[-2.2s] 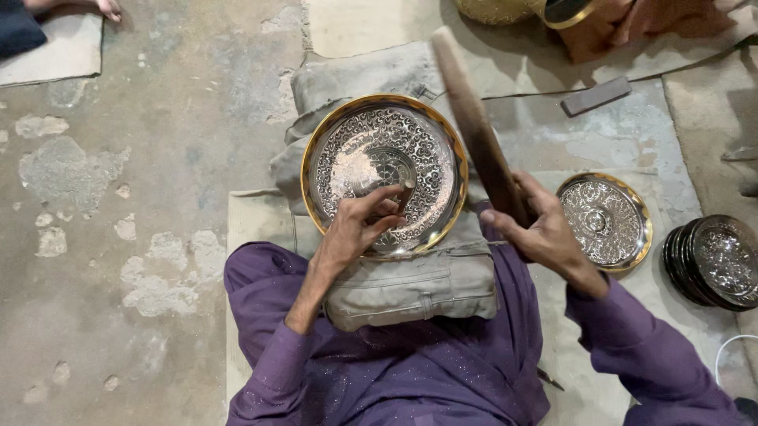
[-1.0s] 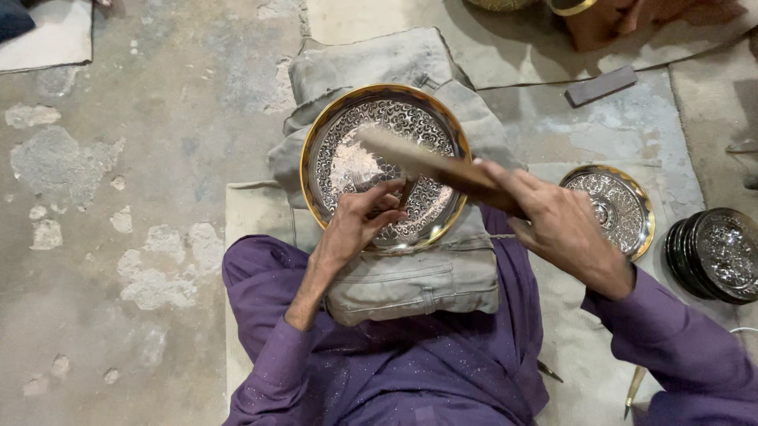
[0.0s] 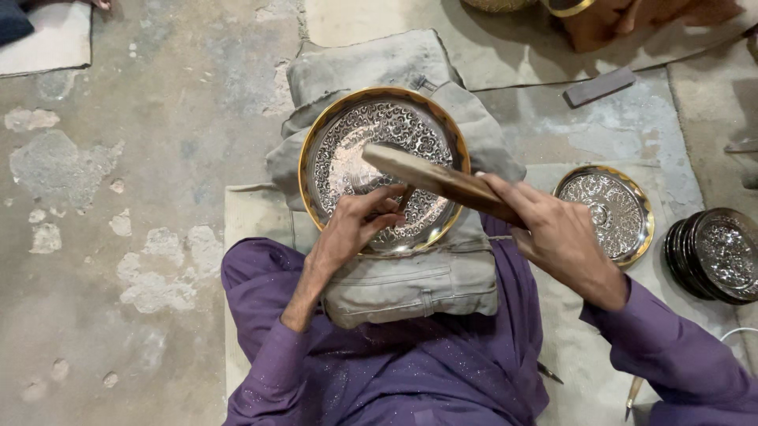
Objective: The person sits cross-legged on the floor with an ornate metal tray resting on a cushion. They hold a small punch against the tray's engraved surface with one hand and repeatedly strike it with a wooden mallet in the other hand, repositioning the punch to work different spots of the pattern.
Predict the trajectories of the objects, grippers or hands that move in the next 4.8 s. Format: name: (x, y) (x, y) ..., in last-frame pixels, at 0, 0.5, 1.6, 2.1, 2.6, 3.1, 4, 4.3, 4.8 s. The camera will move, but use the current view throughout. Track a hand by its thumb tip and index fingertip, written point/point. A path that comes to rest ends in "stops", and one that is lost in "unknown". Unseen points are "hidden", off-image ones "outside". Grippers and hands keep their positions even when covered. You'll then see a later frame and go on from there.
wooden mallet stick: (458, 187) (459, 192) (473, 174) (466, 178) (455, 164) (472, 122) (475, 168) (473, 186) (471, 187)
right hand: (518, 229)/(486, 174) (521, 234)/(493, 181) (519, 222)/(509, 169) (515, 226)/(498, 170) (514, 204)/(484, 147) (503, 189)/(500, 130) (506, 208)/(504, 157) (522, 218)/(505, 170) (529, 215)/(503, 171)

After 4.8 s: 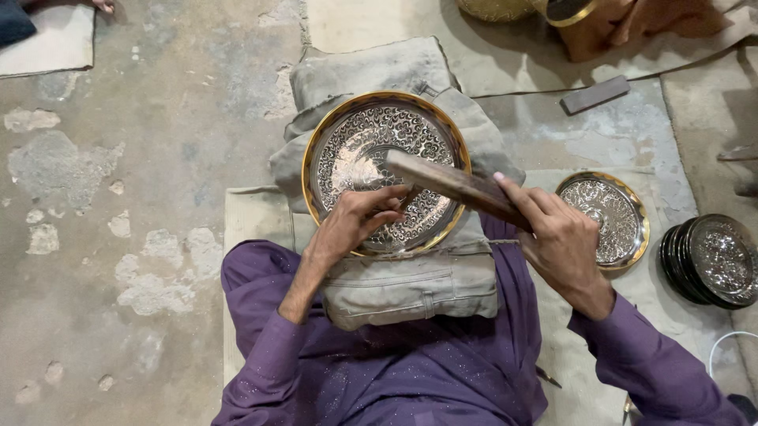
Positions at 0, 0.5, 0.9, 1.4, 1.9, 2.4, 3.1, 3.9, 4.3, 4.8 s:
wooden mallet stick: (470, 192) (476, 186) (471, 201) (473, 203) (478, 204) (487, 206) (483, 210) (484, 192) (488, 163) (508, 157)
left hand: (398, 217)/(409, 185) (400, 218)/(411, 188) (401, 219)/(414, 188) (401, 220)/(415, 191) (401, 225)/(417, 196) (400, 226)/(419, 196) (400, 226)/(420, 198) (398, 212)/(406, 179) (398, 214)/(404, 181) (399, 215)/(411, 184)
right hand: (527, 220)/(502, 176) (521, 225)/(512, 173) (520, 236)/(503, 190) (514, 240)/(503, 195) (517, 241)/(507, 196) (516, 241)/(516, 199) (517, 247)/(513, 207) (515, 238)/(512, 188) (517, 219)/(515, 166) (509, 211)/(515, 177)

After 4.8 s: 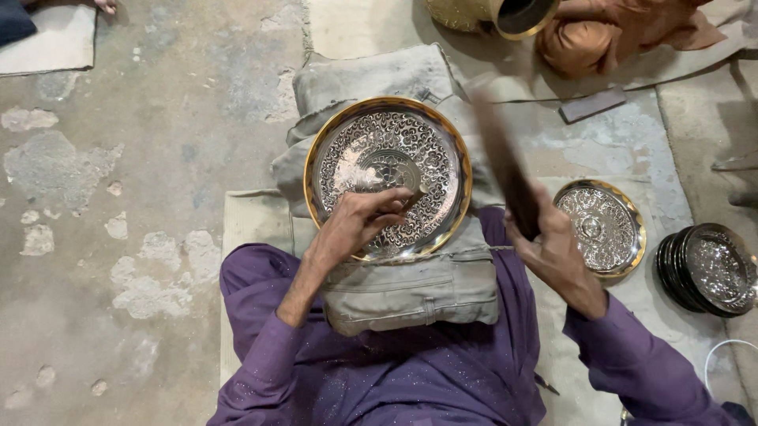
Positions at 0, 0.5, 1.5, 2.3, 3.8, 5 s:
wooden mallet stick: (507, 163) (499, 194) (487, 206) (488, 222) (503, 229) (517, 230)
small metal punch: (413, 199) (410, 196) (416, 200) (418, 203) (424, 208) (425, 209)
left hand: (399, 220)/(411, 188) (399, 218)/(411, 186) (403, 219)/(413, 191) (405, 222)/(420, 195) (405, 226)/(427, 202) (405, 226)/(429, 202)
right hand: (507, 217)/(514, 183) (525, 239)/(525, 193) (524, 243)/(521, 196) (522, 255)/(515, 211) (524, 262)/(532, 229) (516, 262)/(533, 230)

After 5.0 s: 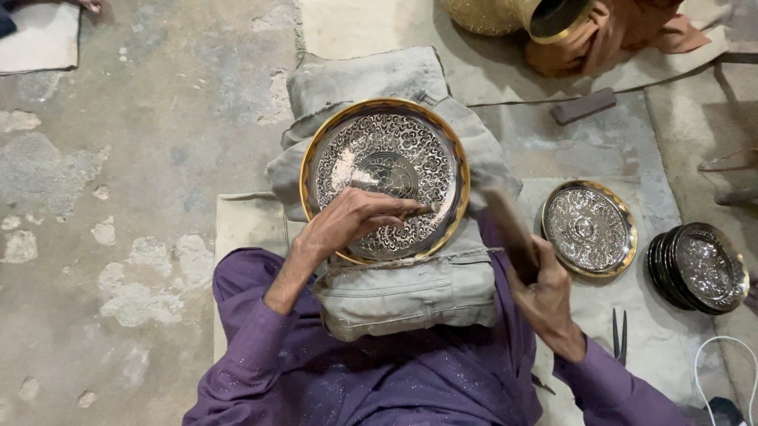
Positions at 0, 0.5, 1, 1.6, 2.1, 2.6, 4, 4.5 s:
wooden mallet stick: (512, 231) (521, 218) (549, 246) (498, 217) (496, 207) (523, 199) (536, 214) (523, 228)
small metal punch: (420, 211) (418, 202) (427, 212) (414, 199) (415, 196) (417, 198) (420, 202) (424, 203)
left hand: (401, 228)/(425, 204) (402, 221)/(417, 194) (404, 227)/(427, 202) (401, 218)/(412, 188) (402, 216)/(413, 186) (403, 218)/(415, 189) (403, 221)/(421, 193) (405, 222)/(424, 196)
right hand: (510, 262)/(527, 231) (518, 251)/(533, 214) (523, 254)/(541, 237) (520, 262)/(523, 214) (540, 247)/(533, 200) (531, 247)/(549, 196) (524, 251)/(553, 207) (520, 260)/(547, 222)

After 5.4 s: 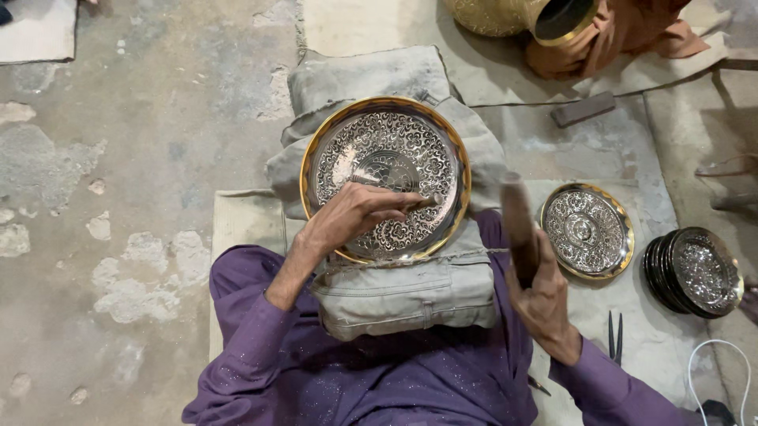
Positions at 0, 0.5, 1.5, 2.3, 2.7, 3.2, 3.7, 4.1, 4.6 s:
wooden mallet stick: (520, 231) (496, 215) (518, 222) (486, 189) (472, 153) (503, 173) (508, 170) (495, 166) (508, 170)
small metal punch: (423, 204) (419, 194) (426, 201) (371, 192) stops
left hand: (404, 222)/(425, 197) (406, 214)/(418, 184) (407, 220)/(428, 193) (385, 210)/(373, 186) (382, 213)/(370, 191) (385, 207)/(370, 186) stops
right hand: (513, 260)/(549, 221) (522, 262)/(524, 209) (523, 251)/(541, 214) (525, 217)/(513, 175) (515, 184)/(492, 127) (527, 174)/(477, 148) (522, 170)/(468, 146) (519, 185)/(481, 140) (522, 173)/(474, 145)

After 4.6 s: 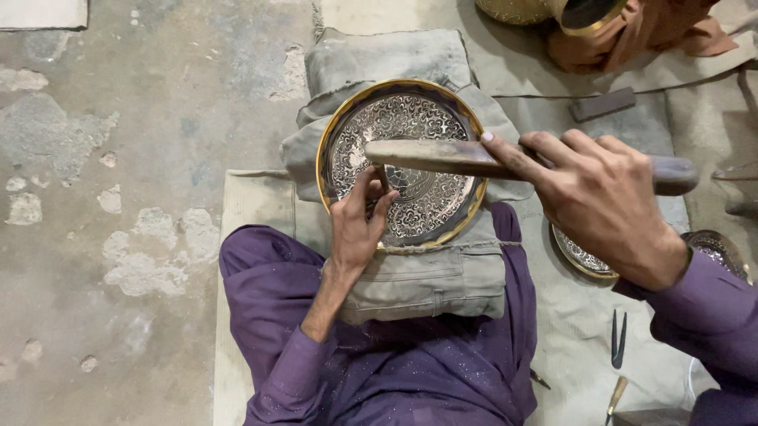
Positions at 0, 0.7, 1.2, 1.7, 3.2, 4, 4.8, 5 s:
wooden mallet stick: (523, 163) (523, 168) (505, 158) (468, 173) (488, 181) (476, 168) (476, 173) (485, 146)
left hand: (395, 193)/(381, 170) (392, 194)/(381, 170) (385, 214)/(384, 178) (383, 213)/(385, 176) stops
right hand: (537, 167)/(490, 136) (540, 180)/(495, 141) (463, 241)/(465, 205) (499, 215)/(488, 156) (514, 209)/(493, 157) (518, 199)/(487, 148) (515, 207)/(492, 153) (512, 200)/(509, 135)

